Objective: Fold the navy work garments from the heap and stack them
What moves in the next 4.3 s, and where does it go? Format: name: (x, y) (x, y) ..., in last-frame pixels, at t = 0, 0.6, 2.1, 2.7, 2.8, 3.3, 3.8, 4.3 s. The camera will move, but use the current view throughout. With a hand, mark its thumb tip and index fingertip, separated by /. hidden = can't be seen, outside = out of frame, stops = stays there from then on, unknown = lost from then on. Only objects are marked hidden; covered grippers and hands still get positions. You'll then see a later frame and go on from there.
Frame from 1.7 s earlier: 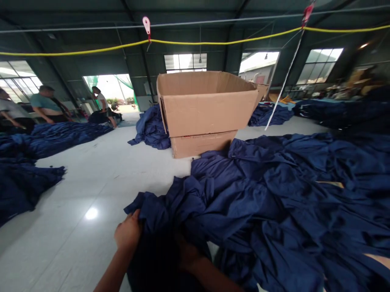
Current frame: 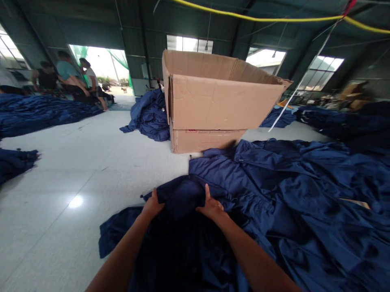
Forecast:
navy work garment with hang tag: (177, 231) (166, 231) (180, 241) (187, 226) (188, 227) (192, 234) (187, 246) (178, 253)
right hand: (200, 211)/(207, 187) (208, 195)/(202, 182) unknown

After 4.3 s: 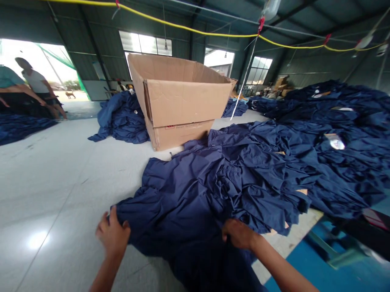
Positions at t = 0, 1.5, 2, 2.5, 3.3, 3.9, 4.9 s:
navy work garment with hang tag: (180, 219) (180, 219) (183, 218) (179, 223) (176, 215) (178, 207) (198, 203)
left hand: (128, 220)/(119, 212) (130, 238)/(145, 218) (149, 211)/(162, 199) (134, 208)/(135, 207) (170, 223)/(165, 208) (204, 208)/(205, 194) (232, 192)/(218, 179)
right hand: (232, 238)/(219, 239) (214, 186)/(213, 186) (211, 185)/(211, 188) (217, 179)/(216, 181) (193, 203)/(192, 191) (228, 188)/(224, 185) (250, 154)/(247, 153)

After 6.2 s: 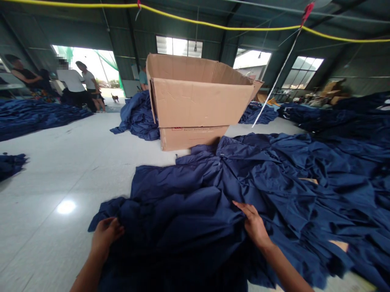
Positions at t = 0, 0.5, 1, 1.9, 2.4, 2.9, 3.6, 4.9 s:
navy work garment with hang tag: (177, 227) (180, 225) (179, 220) (179, 219) (173, 221) (171, 214) stops
left hand: (125, 216)/(122, 217) (136, 222)/(137, 210) (162, 215)/(160, 201) (171, 234)/(173, 218) outside unknown
right hand: (246, 219)/(230, 202) (233, 228)/(218, 216) (207, 207)/(208, 194) (197, 222)/(194, 207) outside/(193, 287) (209, 238)/(210, 233) (209, 235)/(206, 226) (189, 249)/(191, 234)

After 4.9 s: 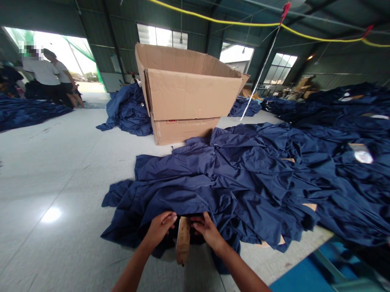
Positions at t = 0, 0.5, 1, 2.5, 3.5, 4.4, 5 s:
navy work garment with hang tag: (174, 199) (173, 201) (173, 199) (173, 199) (177, 202) (175, 189) (178, 208)
left hand: (176, 219)/(177, 218) (170, 243)/(176, 234) (172, 225)/(178, 224) (173, 229)/(176, 209) (161, 181)/(161, 175) (161, 166)/(162, 163) (150, 204)/(158, 193)
right hand: (193, 227)/(193, 216) (187, 234)/(183, 241) (180, 233)/(180, 220) (192, 212)/(188, 202) (200, 172)/(197, 166) (200, 157)/(196, 154) (218, 185)/(207, 182)

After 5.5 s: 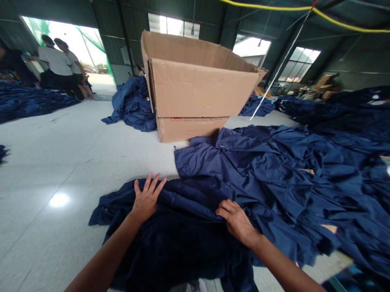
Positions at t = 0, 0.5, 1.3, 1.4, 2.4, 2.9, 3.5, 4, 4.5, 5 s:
navy work garment with hang tag: (177, 231) (175, 240) (173, 201) (174, 200) (150, 256) (151, 256) (149, 250) (124, 252) (123, 256) (126, 262)
left hand: (152, 200)/(164, 183) outside/(168, 264) (139, 226)/(150, 217) (139, 222)/(149, 216) (110, 233)/(119, 225) (155, 227)/(157, 207) (157, 246)/(155, 228) (155, 240)/(153, 221) outside/(118, 267) (111, 275)/(113, 252)
right hand: (229, 216)/(215, 215) (233, 259)/(215, 242) (207, 225)/(193, 209) (208, 223)/(194, 209) (184, 196)/(176, 197) (179, 206)/(172, 204) (179, 237)/(179, 217) (176, 226)/(175, 204) (191, 203)/(192, 199) (161, 217)/(154, 207)

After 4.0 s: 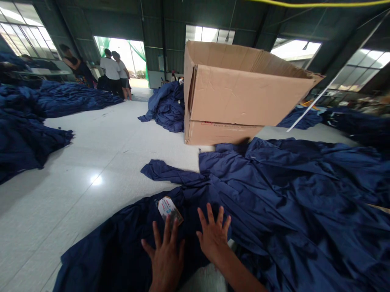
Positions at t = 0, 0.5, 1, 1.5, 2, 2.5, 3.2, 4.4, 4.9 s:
navy work garment with hang tag: (152, 243) (150, 246) (154, 254) (156, 241) (123, 229) (128, 214) (137, 184) (179, 176) (179, 176)
navy work garment: (256, 185) (256, 185) (256, 185) (256, 185) (256, 185) (256, 185) (256, 185) (256, 185) (254, 214)
left hand: (177, 240)/(176, 220) (125, 274)/(142, 255) (138, 261)/(140, 239) (148, 239)/(149, 218) (134, 234)/(138, 218) (184, 219)/(187, 203) (169, 194)/(164, 184) (236, 216)/(230, 200) (219, 208)/(218, 205)
right hand: (198, 232)/(198, 208) (214, 212)/(215, 208) (184, 218)/(178, 206) (194, 215)/(193, 200) (160, 218)/(161, 203) (195, 210)/(191, 195) (214, 212)/(213, 198) (290, 213)/(290, 194) (263, 216)/(263, 196)

